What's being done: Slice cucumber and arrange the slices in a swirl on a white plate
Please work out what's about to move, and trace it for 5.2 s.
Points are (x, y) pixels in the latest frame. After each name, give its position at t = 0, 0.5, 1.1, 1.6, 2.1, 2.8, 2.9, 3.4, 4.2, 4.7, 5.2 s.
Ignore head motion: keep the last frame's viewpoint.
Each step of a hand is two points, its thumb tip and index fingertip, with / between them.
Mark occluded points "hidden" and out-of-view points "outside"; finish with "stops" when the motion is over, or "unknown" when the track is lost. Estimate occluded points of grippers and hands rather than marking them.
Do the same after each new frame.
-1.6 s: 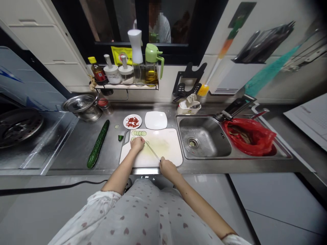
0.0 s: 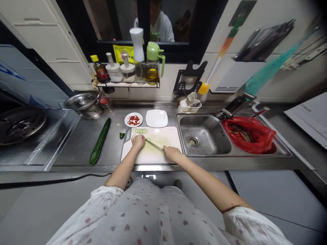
kitchen knife: (158, 147) (159, 148) (167, 148) (166, 149) (166, 148) (166, 148) (166, 148) (166, 148) (167, 149) (167, 148) (165, 149)
cucumber slice: (148, 140) (148, 140) (149, 140) (146, 144) (135, 140) (135, 141) (135, 140) hidden hidden hidden hidden
cucumber slice: (145, 131) (145, 131) (145, 131) (145, 131) (145, 131) (145, 131) (145, 131) (145, 131) (146, 137) (152, 141) (148, 141)
left hand: (144, 139)/(145, 140) (144, 139)/(145, 140) (146, 140)/(146, 139) (146, 144)/(144, 143) (133, 141)/(131, 138) (132, 141)/(132, 140) (132, 141)/(132, 140) (141, 134)/(140, 132) (144, 134)/(146, 134) (150, 142)/(153, 143) (147, 143)/(147, 138)
right hand: (168, 152)/(165, 151) (169, 154)/(167, 153) (170, 156)/(171, 158) stops

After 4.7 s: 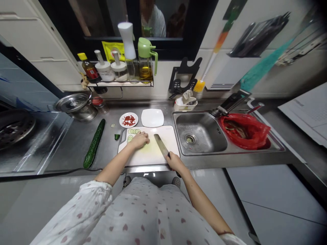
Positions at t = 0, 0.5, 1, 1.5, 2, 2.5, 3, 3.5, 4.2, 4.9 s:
kitchen knife: (163, 148) (161, 150) (155, 153) (156, 154) (157, 153) (156, 152) (155, 151) (155, 151) (155, 149) (161, 146)
left hand: (146, 142)/(149, 144) (143, 144)/(143, 139) stops
right hand: (166, 155)/(167, 157) (164, 158)/(166, 158) (160, 161)/(161, 162) (162, 161)/(163, 161) (163, 160)/(163, 159) (160, 158)/(161, 158) (160, 158)/(160, 157) (160, 159)/(161, 158) (164, 154)/(162, 153) (166, 154)/(168, 154)

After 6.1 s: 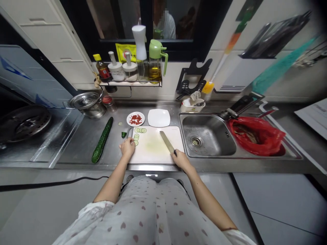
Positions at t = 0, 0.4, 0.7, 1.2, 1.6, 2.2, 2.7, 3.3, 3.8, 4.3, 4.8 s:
kitchen knife: (169, 145) (169, 145) (169, 145) (170, 145) (170, 145) (170, 145) (165, 150) (162, 153) (163, 150) (161, 150) (160, 149)
cucumber slice: (144, 131) (144, 131) (144, 131) (144, 132) (148, 140) stops
left hand: (133, 142)/(133, 141) (140, 135)/(139, 131) (143, 132)/(142, 129) (142, 131)/(144, 130) (147, 137)/(149, 137) (150, 140)/(150, 137) (150, 143)/(149, 140) stops
right hand: (172, 153)/(173, 154) (172, 152)/(173, 154) (172, 152)/(174, 154) (173, 153)/(174, 154) (173, 152)/(174, 154) (173, 153)/(174, 154) (170, 158)/(171, 158) (168, 160)/(169, 160) (169, 159)/(170, 158) (168, 158)/(169, 157) (167, 157)/(167, 155)

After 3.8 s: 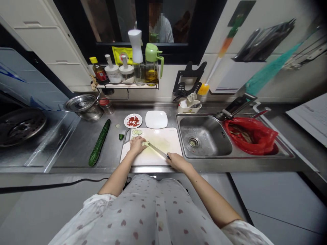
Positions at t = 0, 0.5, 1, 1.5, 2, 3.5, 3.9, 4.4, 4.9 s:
kitchen knife: (160, 152) (159, 151) (158, 151) (158, 150) (158, 151) (161, 149) (168, 146) stops
cucumber slice: (147, 144) (147, 144) (146, 144) (146, 144) (146, 143) (147, 143) (147, 144) (150, 148) (138, 148)
left hand: (147, 146)/(146, 142) (147, 146)/(146, 142) (146, 146)/(146, 142) (147, 146)/(146, 142) (147, 146)/(146, 142) (147, 146)/(145, 141) (145, 146)/(145, 142) (147, 148)/(148, 148) (134, 148)/(136, 147)
right hand: (167, 160)/(168, 159) (166, 160)/(167, 158) (165, 158)/(165, 157) (165, 157)/(165, 156) (165, 158)/(164, 156) (167, 156)/(169, 155) (171, 154)/(173, 155) (170, 152)/(172, 154) (169, 152)/(171, 154)

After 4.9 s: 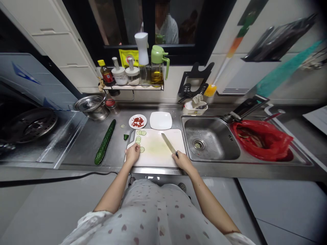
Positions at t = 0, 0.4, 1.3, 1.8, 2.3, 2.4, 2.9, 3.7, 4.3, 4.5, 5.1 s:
kitchen knife: (170, 146) (170, 146) (170, 146) (170, 146) (170, 146) (170, 146) (170, 147) (164, 154) (165, 155) (165, 155) (163, 153)
cucumber slice: (144, 133) (144, 133) (144, 133) (144, 133) (146, 133) (148, 135) (153, 144) stops
left hand: (138, 149)/(140, 148) (133, 147)/(135, 146) (139, 142)/(140, 139) (144, 134)/(142, 132) (143, 134)/(144, 132) (145, 136)/(145, 133) (150, 143)/(150, 141) stops
right hand: (173, 154)/(175, 156) (173, 154)/(175, 156) (173, 154)/(175, 155) (173, 154)/(175, 155) (173, 155)/(175, 155) (174, 155)/(175, 155) (173, 154)/(175, 155) (168, 162)/(171, 163) (170, 162)/(172, 163) (170, 163)/(172, 164) (167, 160)/(169, 161)

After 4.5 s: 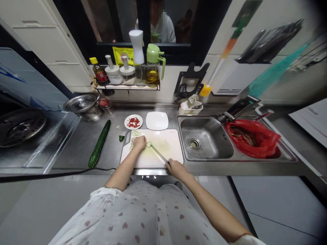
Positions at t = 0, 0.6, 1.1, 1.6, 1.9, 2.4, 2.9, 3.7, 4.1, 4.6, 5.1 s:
kitchen knife: (161, 156) (159, 154) (159, 153) (159, 151) (160, 150) (166, 152) (169, 148) stops
cucumber slice: (149, 144) (149, 144) (149, 144) (149, 144) (149, 144) (149, 144) (149, 144) (151, 144) (140, 150) (133, 152) (133, 152)
left hand: (146, 142)/(145, 142) (146, 142)/(145, 142) (146, 142)/(145, 142) (145, 142)/(145, 142) (146, 142)/(145, 142) (146, 142)/(145, 142) (146, 142)/(145, 142) (148, 143)/(149, 142) (139, 150)/(140, 148) (130, 151)/(130, 150) (137, 137)/(134, 134)
right hand: (167, 164)/(169, 164) (164, 161)/(166, 162) (164, 159)/(166, 159) (166, 157)/(167, 155) (167, 157)/(168, 156) (169, 159)/(171, 163) (170, 156)/(173, 158) stops

